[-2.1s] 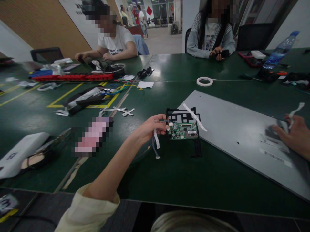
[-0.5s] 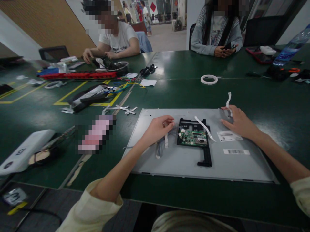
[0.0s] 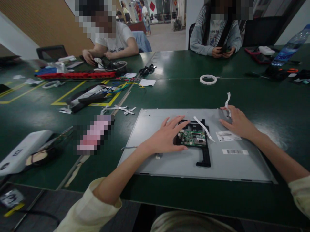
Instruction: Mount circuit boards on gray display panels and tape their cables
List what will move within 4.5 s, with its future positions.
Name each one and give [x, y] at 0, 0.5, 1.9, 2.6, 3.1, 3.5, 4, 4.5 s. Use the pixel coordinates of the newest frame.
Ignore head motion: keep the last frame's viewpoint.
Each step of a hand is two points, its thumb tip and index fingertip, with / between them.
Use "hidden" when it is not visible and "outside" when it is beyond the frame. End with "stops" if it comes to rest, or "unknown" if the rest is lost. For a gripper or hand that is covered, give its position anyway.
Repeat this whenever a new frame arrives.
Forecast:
gray display panel: [200, 143] [200, 143] [206, 141] stops
green circuit board in black bracket with cables: [193, 137] [191, 133] [199, 132] stops
white tape strip: [228, 103] [227, 103] [237, 103] [228, 109] [229, 108] [226, 110] [221, 113] [220, 116]
left hand: [187, 150]/[191, 123] [187, 147]/[189, 122] [161, 119]/[160, 109] [199, 143]/[203, 124] [196, 140]/[199, 125] [198, 124]/[201, 115] [201, 120]/[204, 114] [201, 120]/[205, 116]
right hand: [220, 121]/[222, 109] [221, 120]/[222, 108] [230, 120]/[233, 107] [224, 127]/[221, 114] [225, 127]/[222, 113] [223, 131]/[221, 116] [220, 133]/[215, 124] [221, 134]/[216, 124]

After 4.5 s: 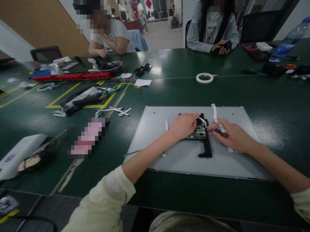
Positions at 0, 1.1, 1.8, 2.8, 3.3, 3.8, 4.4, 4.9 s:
white tape strip: [216, 116] [214, 118] [216, 116] [205, 128] [205, 128] [204, 128] [206, 127] [247, 125]
white tape strip: [167, 126] [167, 126] [167, 126] [168, 133] [168, 130] [166, 125] [174, 110] [202, 133]
left hand: [196, 121]/[201, 117] [198, 124]/[202, 121] [183, 111]/[186, 110] [166, 120]/[168, 123] [166, 117]/[170, 119] [166, 113]/[169, 114] [173, 96]/[173, 95] [199, 118]/[198, 117]
right hand: [216, 135]/[212, 124] [217, 133]/[211, 124] [218, 133]/[213, 123] [207, 149]/[198, 136] [207, 149]/[199, 137] [208, 148]/[199, 138] [208, 148]/[199, 136] [212, 144]/[212, 134]

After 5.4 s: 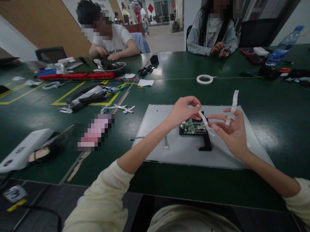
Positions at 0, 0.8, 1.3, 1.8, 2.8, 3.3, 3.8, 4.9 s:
white tape strip: [233, 107] [234, 108] [234, 105] [224, 113] [233, 110] [177, 106] [162, 122] [159, 128]
white tape strip: [206, 123] [206, 121] [206, 121] [199, 114] [203, 117] [173, 119] [169, 121] [171, 122]
left hand: [202, 109]/[201, 108] [204, 128]/[217, 105] [205, 117]/[205, 119] [201, 113]/[198, 114] [174, 125]/[179, 114] [163, 131]/[170, 129] [165, 129]/[168, 124] [165, 128]/[170, 123]
right hand: [215, 128]/[224, 112] [213, 127]/[223, 116] [210, 128]/[222, 112] [212, 132]/[215, 119] [216, 124]/[220, 116] [181, 124]/[176, 117] [173, 130]/[167, 127] [172, 134]/[168, 132]

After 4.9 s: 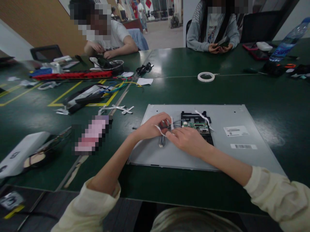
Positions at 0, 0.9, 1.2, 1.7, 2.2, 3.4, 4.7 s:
white tape strip: [160, 130] [158, 131] [166, 134] [209, 139] [216, 142] [211, 140] [210, 141]
left hand: [166, 130]/[171, 125] [165, 128]/[175, 117] [166, 129]/[176, 117] [195, 126]/[201, 120] [213, 144]/[211, 147] [204, 140]/[200, 148] [197, 141]/[193, 145]
right hand: [173, 137]/[169, 134] [169, 145]/[165, 137] [179, 154]/[174, 146] [222, 143]/[218, 151] [224, 145]/[208, 138] [215, 138]/[221, 142] [223, 138]/[229, 141]

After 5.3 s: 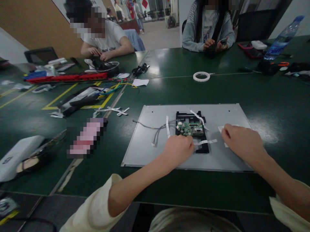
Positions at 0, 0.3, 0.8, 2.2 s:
left hand: [190, 143]/[188, 146] [194, 144]/[191, 148] [198, 148]/[194, 150] [198, 147]/[194, 149]
right hand: [225, 131]/[229, 136] [215, 134]/[212, 126] [208, 145]/[203, 125] [211, 140]/[205, 125]

